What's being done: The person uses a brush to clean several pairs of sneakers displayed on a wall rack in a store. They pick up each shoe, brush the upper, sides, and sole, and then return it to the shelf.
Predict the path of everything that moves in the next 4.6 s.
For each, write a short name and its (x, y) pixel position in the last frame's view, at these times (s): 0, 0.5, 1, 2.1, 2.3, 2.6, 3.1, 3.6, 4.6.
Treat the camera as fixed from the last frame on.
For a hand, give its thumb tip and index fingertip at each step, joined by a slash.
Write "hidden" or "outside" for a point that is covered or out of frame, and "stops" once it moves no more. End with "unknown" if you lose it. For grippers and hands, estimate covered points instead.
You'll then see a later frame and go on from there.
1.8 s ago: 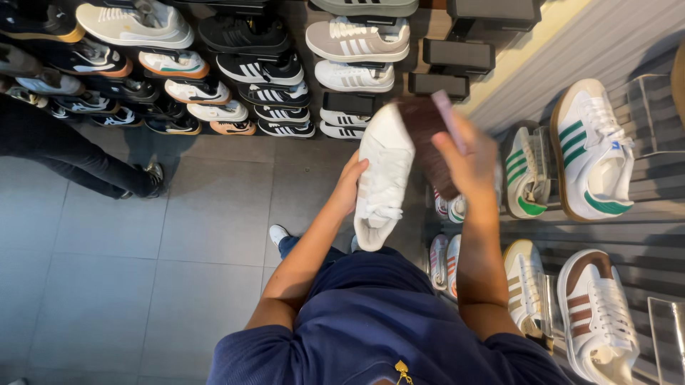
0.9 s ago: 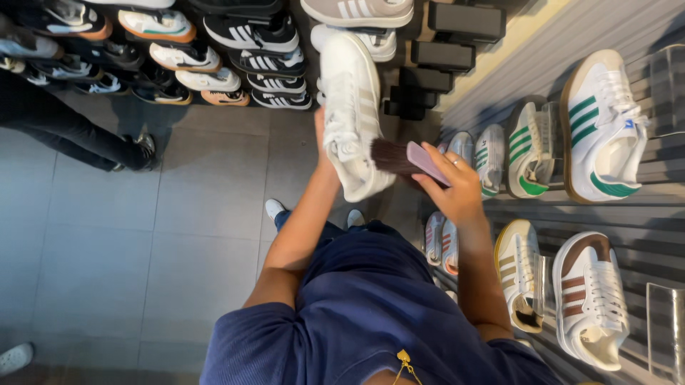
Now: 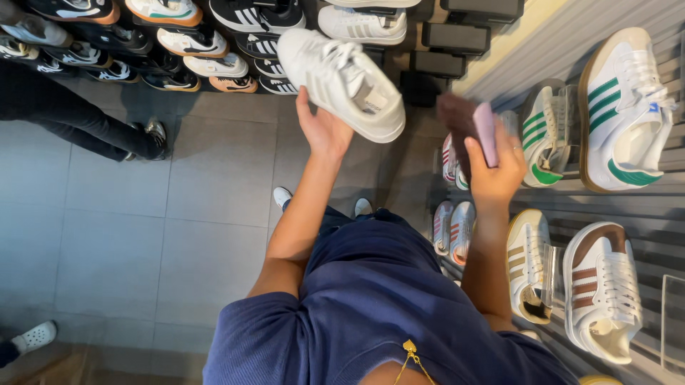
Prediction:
purple brush with dark bristles: (471, 128) (479, 122) (466, 126) (451, 135) (465, 111) (425, 132) (427, 126) (408, 140) (428, 112)
white sneaker with beige stripes: (340, 83) (342, 81) (358, 85) (342, 79) (355, 90) (356, 89) (385, 118) (376, 100) (382, 165)
left hand: (298, 87)/(331, 65) (336, 106)/(342, 74) (391, 123)/(370, 93) (375, 111)/(325, 92) (388, 123)/(339, 102) (389, 121)/(340, 97) (415, 163)/(374, 115) (380, 139)/(347, 89) (388, 161)/(392, 131)
right hand: (471, 146)/(497, 127) (471, 139)/(506, 123) (464, 143)/(491, 131) (448, 151)/(472, 134) (454, 132)/(495, 112) (427, 148)/(451, 128) (423, 145)/(453, 124) (414, 159)/(428, 135) (434, 137)/(447, 102)

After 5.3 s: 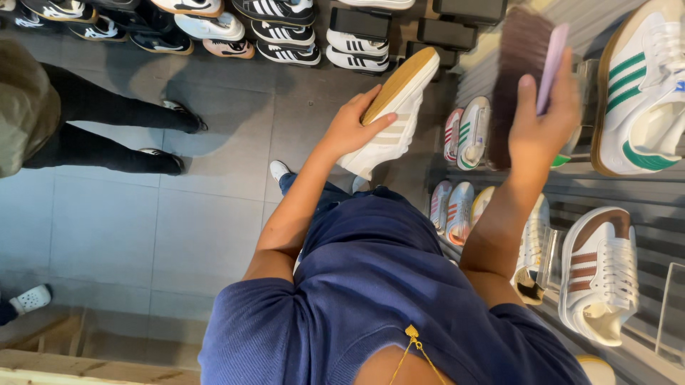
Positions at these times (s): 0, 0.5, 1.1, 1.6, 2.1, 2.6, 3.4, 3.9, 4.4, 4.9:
purple brush with dark bristles: (532, 75) (519, 67) (565, 90) (511, 100) (415, 133) (460, 137) (430, 140) (460, 115) (421, 120) (463, 121)
white sneaker with beige stripes: (390, 115) (390, 110) (389, 104) (388, 95) (386, 102) (375, 111) (371, 107) (380, 104) (369, 96) (357, 88)
left hand: (394, 121)/(381, 91) (401, 143)/(385, 88) (399, 108)/(365, 108) (369, 97)/(379, 119) (369, 109)/(379, 130) (371, 115)/(345, 101) (376, 113)/(357, 97) (397, 129)/(360, 99) (394, 129)/(345, 88) (382, 120)/(326, 82)
right hand: (529, 81)/(573, 52) (510, 93)/(541, 56) (547, 110)/(599, 92) (500, 114)/(522, 107) (432, 155)/(430, 149) (454, 159)/(485, 139) (431, 165)/(449, 139) (459, 141)/(476, 118) (431, 149)/(436, 123) (469, 146)/(479, 118)

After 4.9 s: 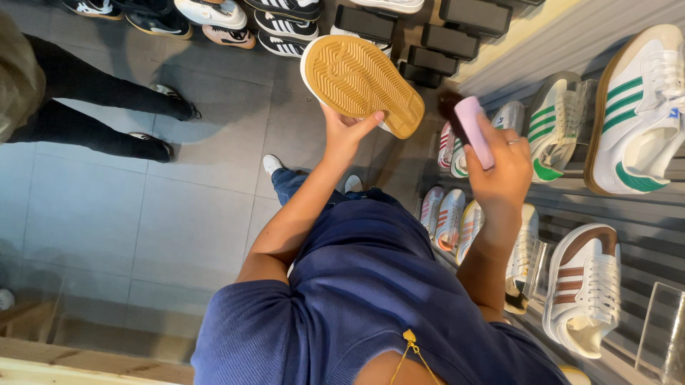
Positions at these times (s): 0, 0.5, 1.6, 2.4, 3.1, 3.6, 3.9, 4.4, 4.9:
purple brush with dark bristles: (467, 126) (472, 123) (472, 80) (441, 76) (377, 67) (422, 165) (436, 157) (445, 138) (433, 103)
white sneaker with beige stripes: (362, 86) (361, 91) (377, 99) (374, 97) (364, 116) (337, 110) (379, 125) (382, 117) (370, 91)
left hand: (384, 119)/(330, 77) (379, 122)/(337, 86) (390, 134)/(355, 97) (391, 126)/(354, 88) (385, 137)/(349, 100) (349, 127)/(322, 102) (389, 147)/(384, 107) (373, 126)/(358, 101) (346, 105)/(316, 62)
right hand: (470, 152)/(483, 124) (467, 144)/(498, 116) (462, 105)/(496, 84) (431, 106)/(467, 78) (385, 99)/(396, 69) (423, 149)/(424, 149) (449, 141)/(426, 138) (466, 125)/(450, 117) (459, 96)/(439, 88)

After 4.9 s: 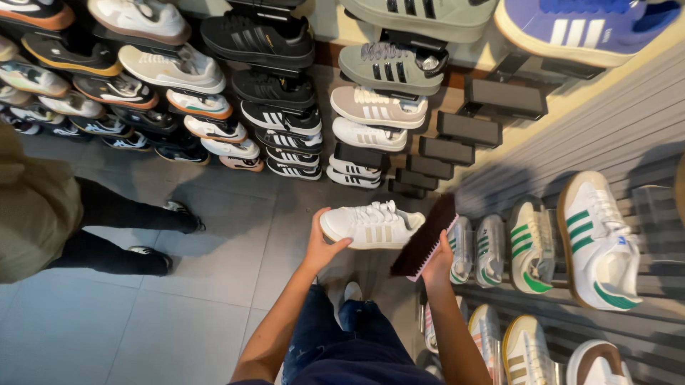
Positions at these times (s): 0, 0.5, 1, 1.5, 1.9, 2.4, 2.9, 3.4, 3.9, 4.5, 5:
purple brush with dark bristles: (426, 237) (404, 225) (400, 201) (391, 193) (389, 190) (387, 186) (388, 187) (384, 202) (379, 196) (378, 199) (386, 211)
white sneaker with beige stripes: (371, 227) (358, 215) (358, 194) (357, 186) stops
white sneaker with black stripes: (353, 169) (353, 169) (353, 169) (353, 169) (353, 169) (353, 169) (353, 169) (353, 169) (356, 175) (357, 177) (356, 194)
left hand: (354, 246)/(328, 211) (344, 231)/(323, 201) (341, 204)/(326, 183) (343, 187)/(330, 169) (343, 183)/(331, 165) (342, 179)/(328, 162) (340, 181)/(327, 165) (336, 195)/(327, 184) (344, 193)/(328, 178) (341, 196)/(328, 180) (339, 220)/(326, 203)
right hand: (447, 232)/(429, 225) (418, 220)/(409, 215) (410, 204)/(403, 195) (401, 194)/(395, 184) (401, 190)/(395, 179) (398, 187)/(393, 177) (399, 188)/(395, 177) (394, 202)/(387, 193) (390, 193)/(383, 185) (388, 196)/(382, 189) (396, 210)/(390, 203)

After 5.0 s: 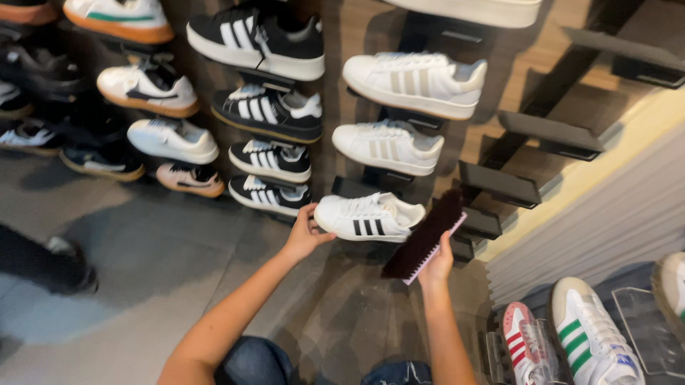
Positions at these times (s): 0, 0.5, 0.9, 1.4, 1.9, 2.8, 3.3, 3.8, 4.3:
purple brush with dark bristles: (426, 238) (376, 266) (375, 237) (356, 243) (340, 261) (374, 243) (336, 265) (363, 260) (353, 256)
white sneaker with black stripes: (368, 218) (308, 230) (293, 271) (309, 288) (318, 292) (317, 290) (314, 282) (310, 272) (295, 259)
left hand: (340, 241)/(319, 210) (277, 234)/(294, 217) (276, 265)/(288, 261) (297, 272)/(309, 271) (313, 277)/(319, 271) (295, 275)/(310, 262) (295, 268)/(304, 259) (293, 258)/(307, 255) (270, 252)/(308, 253)
right hand: (447, 235)/(432, 225) (394, 263)/(383, 251) (378, 247)/(391, 231) (362, 258)/(373, 240) (352, 276)/(358, 256) (378, 256)/(390, 236) (343, 278)/(350, 255) (363, 273)/(376, 259) (354, 271)/(366, 258)

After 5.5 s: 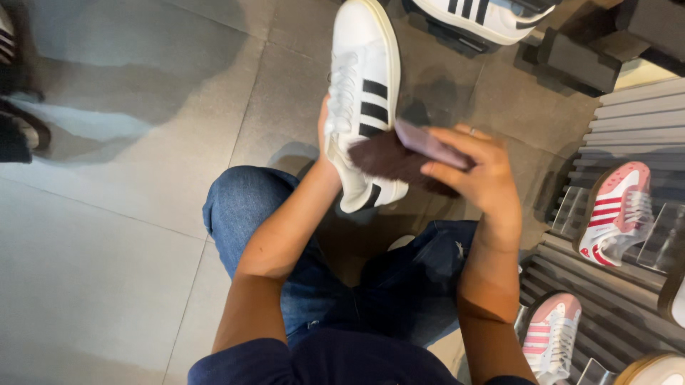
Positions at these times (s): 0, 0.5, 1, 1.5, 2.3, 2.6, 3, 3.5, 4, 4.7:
purple brush with dark bristles: (412, 153) (477, 93) (491, 91) (420, 116) (444, 106) (471, 97) (496, 115) (546, 99) (559, 105) (508, 91)
white sneaker with black stripes: (363, 105) (347, 78) (343, 74) (352, 81) (409, 112) (410, 130) (414, 141) (409, 141) (409, 139) (409, 165)
left hand: (362, 99)/(370, 87) (312, 89)/(336, 65) (360, 107)/(352, 81) (382, 128)/(382, 116) (402, 137)/(391, 80) (403, 144)/(404, 97) (384, 145)/(407, 144) (395, 132)/(405, 141) (393, 126)/(404, 144) (411, 150)/(413, 166)
right hand: (423, 177)/(431, 138) (472, 116)/(495, 105) (480, 114)/(503, 105) (417, 143)/(446, 127) (463, 127)/(484, 96) (477, 121)/(511, 90) (498, 126)/(532, 95) (539, 115)/(587, 88) (563, 111)/(589, 93) (498, 94)/(539, 73)

